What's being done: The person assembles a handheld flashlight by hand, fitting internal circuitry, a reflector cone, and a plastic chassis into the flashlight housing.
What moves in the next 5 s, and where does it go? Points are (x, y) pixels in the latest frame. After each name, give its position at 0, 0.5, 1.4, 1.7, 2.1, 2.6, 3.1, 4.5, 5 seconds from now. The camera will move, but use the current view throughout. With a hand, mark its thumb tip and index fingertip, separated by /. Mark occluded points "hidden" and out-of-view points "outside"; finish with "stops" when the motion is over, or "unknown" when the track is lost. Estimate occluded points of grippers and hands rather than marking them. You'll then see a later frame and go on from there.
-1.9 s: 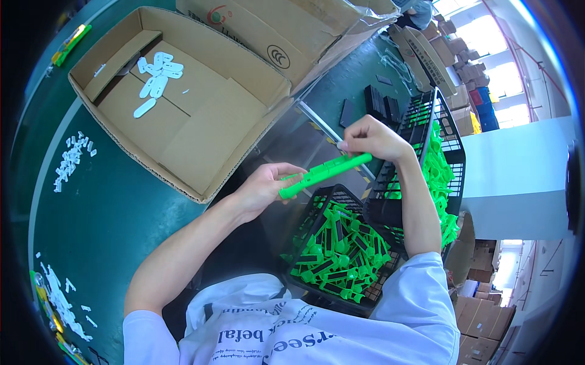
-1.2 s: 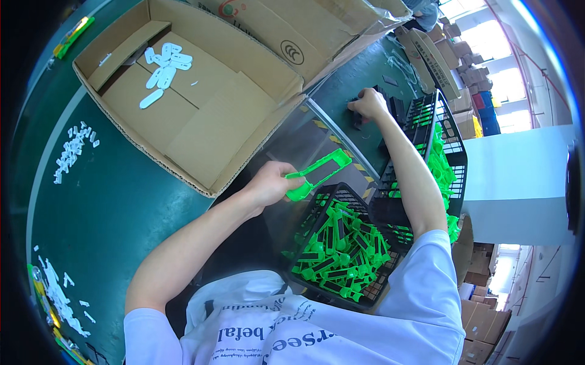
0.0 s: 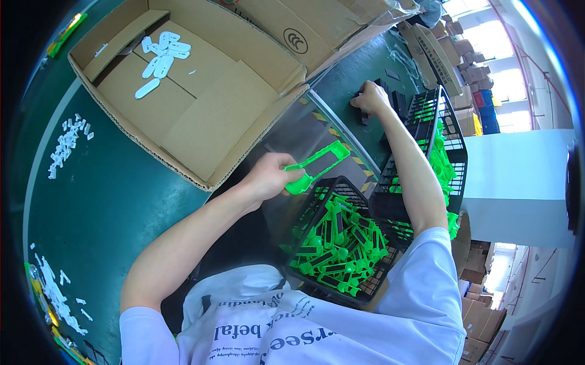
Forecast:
green flashlight half-shell: (317, 165) (317, 164) (316, 165) (316, 158) (316, 152) (312, 145) (312, 136) (301, 143) (304, 138)
black rectangular solar panel: (364, 116) (366, 116) (366, 116) (365, 89) (350, 110) (322, 137) (324, 139) (314, 140) (319, 122)
left hand: (304, 172)/(302, 177) (303, 172)/(300, 176) (304, 172)/(301, 177) (305, 166)/(301, 173) (304, 163)/(302, 168) (296, 150)/(296, 152) (304, 146)/(302, 148) (312, 153)/(306, 139) (290, 135)/(294, 143)
right hand: (353, 103)/(363, 95) (356, 102)/(365, 92) (365, 101)/(369, 91) (373, 86)/(375, 82) (369, 113)/(361, 90) (344, 120)/(333, 108) (329, 132)/(338, 113) (314, 125)/(314, 108) (324, 109)/(331, 97)

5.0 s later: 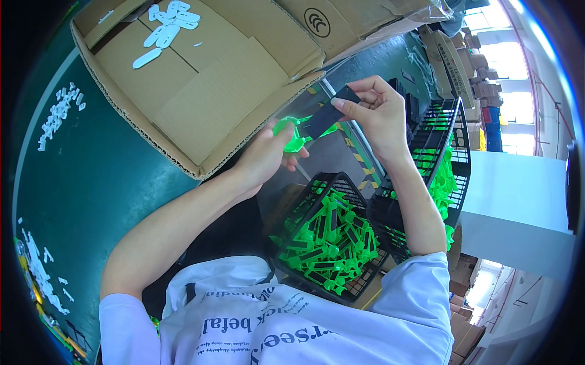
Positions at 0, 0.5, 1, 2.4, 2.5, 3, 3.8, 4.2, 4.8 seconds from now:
green flashlight half-shell: (311, 129) (311, 128) (316, 121) (314, 141) (313, 140) (315, 129) hidden hidden hidden
black rectangular solar panel: (330, 113) (325, 116) (326, 114) (317, 139) (316, 137) (319, 125) hidden hidden hidden
green flashlight half-shell: hidden hidden hidden hidden hidden hidden hidden (443, 151) (354, 135)
left hand: (295, 123)/(298, 133) (302, 138)/(297, 138) (301, 131)/(295, 137) (306, 147)/(289, 155) (306, 148)/(288, 157) (308, 139)/(294, 153) (302, 130)/(299, 144) (297, 141)/(296, 148) (326, 180)/(329, 140)
right hand: (337, 100)/(346, 89) (334, 106)/(344, 99) (335, 108)/(349, 101) (337, 133)/(356, 123) (336, 131)/(349, 121) (352, 101)/(344, 90) (437, 149)/(442, 152) (430, 159)/(434, 151) (368, 132)/(358, 118)

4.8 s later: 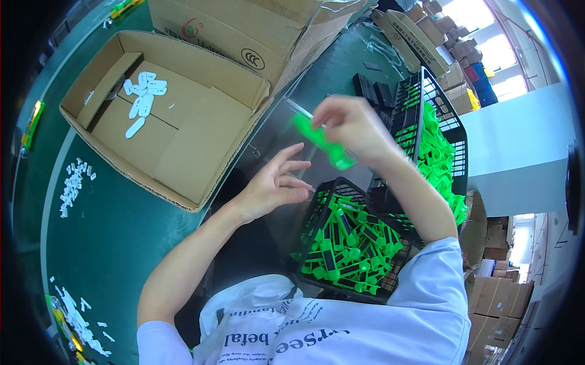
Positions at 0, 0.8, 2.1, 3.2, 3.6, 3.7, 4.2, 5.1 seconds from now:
green flashlight half-shell: (323, 141) (283, 170) (302, 148) (291, 147) (292, 147) (297, 152) (296, 161) (302, 147)
black rectangular solar panel: (326, 107) (327, 104) (313, 137) (296, 141) (295, 144) (302, 147) (299, 158) (304, 142)
left hand: (307, 188)/(305, 153) (277, 178)/(271, 168) (287, 164)/(287, 166) (273, 161)/(272, 165) (273, 161)/(272, 165) (276, 163)/(274, 166) (286, 169)/(273, 180) (297, 178)/(288, 180)
right hand: (335, 135)/(322, 125) (318, 134)/(327, 113) (328, 121)/(333, 114) (312, 130)/(319, 122) (313, 123)/(326, 110) (318, 135)/(330, 125) (316, 148)/(336, 137) (327, 114)/(319, 104)

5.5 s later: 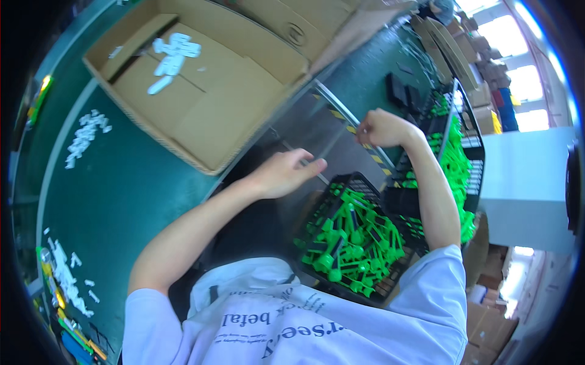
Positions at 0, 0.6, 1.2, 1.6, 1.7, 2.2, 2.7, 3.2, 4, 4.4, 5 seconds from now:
green flashlight half-shell with wired solar panel: (39, 104) (39, 104) (47, 101) (48, 95) (48, 95) (39, 121) (107, 242) (115, 273) (112, 266) (108, 279) (87, 305)
yellow flashlight half with circuit and battery: (38, 94) (38, 94) (41, 97) (42, 93) (42, 94) (34, 117) (92, 227) (105, 243) (122, 246) (120, 253) (114, 280)
left hand: (321, 165)/(311, 160) (185, 184)/(190, 190) (41, 100)/(41, 100) (43, 100)/(43, 99) (42, 103)/(42, 101) (35, 123)/(36, 118) (100, 237)/(99, 232) (128, 275)/(123, 277) (123, 271)/(108, 250) (115, 284)/(105, 259) (97, 313)/(85, 280)
right hand: (361, 143)/(362, 140) (285, 225)/(276, 218) (179, 198)/(188, 210) (184, 210)/(192, 218) (179, 207)/(188, 216) (183, 202)/(192, 212) (167, 190)/(180, 199) (119, 233)/(104, 205) (119, 251)/(126, 230) (117, 249)/(122, 238) (120, 273)/(108, 261)

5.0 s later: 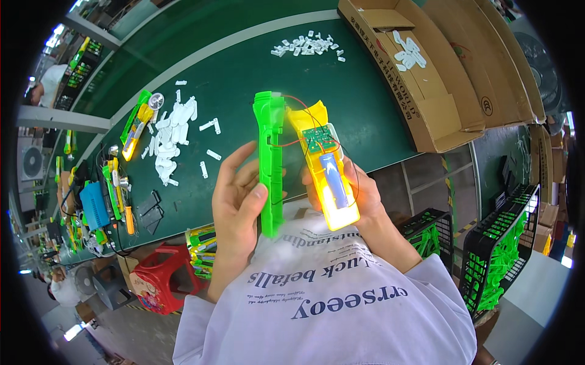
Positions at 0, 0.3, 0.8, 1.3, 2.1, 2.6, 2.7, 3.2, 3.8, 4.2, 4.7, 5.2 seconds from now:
green flashlight half-shell with wired solar panel: (271, 164) (275, 160) (284, 164) (293, 168) (298, 165) (302, 163) (305, 162) (309, 160) (309, 162) (309, 156) (318, 155) (335, 154)
yellow flashlight half with circuit and battery: (324, 164) (327, 174) (321, 158) (323, 156) (333, 163) (327, 164) (328, 162) (327, 159) (323, 162) (308, 134) (305, 156) (322, 154)
left hand: (264, 181)/(254, 145) (273, 176)/(259, 143) (284, 184)/(270, 149) (291, 192)/(280, 150) (301, 194)/(285, 145) (309, 190)/(284, 145) (312, 190)/(285, 144) (315, 188)/(288, 142) (313, 182)/(297, 145) (316, 172)/(302, 156) (319, 166)/(303, 156) (185, 136)/(177, 134)
right hand: (349, 162)/(310, 147) (354, 172)/(312, 153) (337, 156)/(308, 140) (326, 162)/(310, 145) (332, 177)/(314, 147) (322, 173)/(313, 149) (324, 174)/(313, 148) (320, 174)/(309, 153) (319, 173)/(308, 152) (307, 183)/(311, 151) (305, 174)/(306, 149) (316, 175)/(320, 151)

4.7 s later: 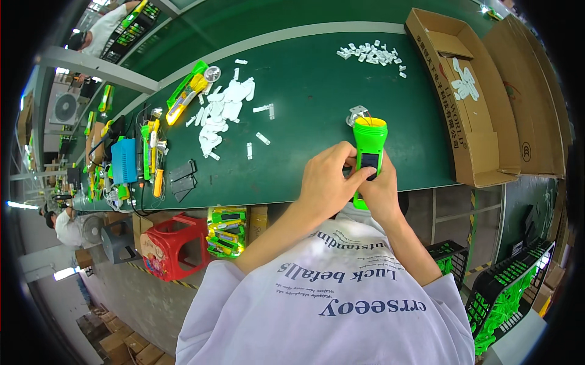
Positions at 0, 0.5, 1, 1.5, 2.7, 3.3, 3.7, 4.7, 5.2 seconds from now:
green flashlight half-shell with wired solar panel: (368, 162) (384, 166) (387, 173) (391, 178) (390, 185) stops
yellow flashlight half with circuit and battery: (356, 160) (372, 162) (375, 167) (377, 173) (377, 179) stops
white oval plastic cover: hidden (236, 108) (298, 142) (309, 133) stops
left hand: (367, 173)/(355, 160) (239, 112)/(231, 108) (291, 138)/(289, 132) (298, 142)/(303, 129) (377, 183)/(375, 160) (376, 183)/(375, 164) (378, 186)/(379, 165) (264, 333)/(265, 318) outside
right hand: (352, 177)/(359, 154) (362, 181)/(371, 159) (369, 190)/(370, 162) (373, 198)/(372, 168) (377, 211)/(364, 173) (374, 216)/(363, 176) (376, 217)/(363, 178) (379, 221)/(369, 178) (376, 222)/(370, 186)

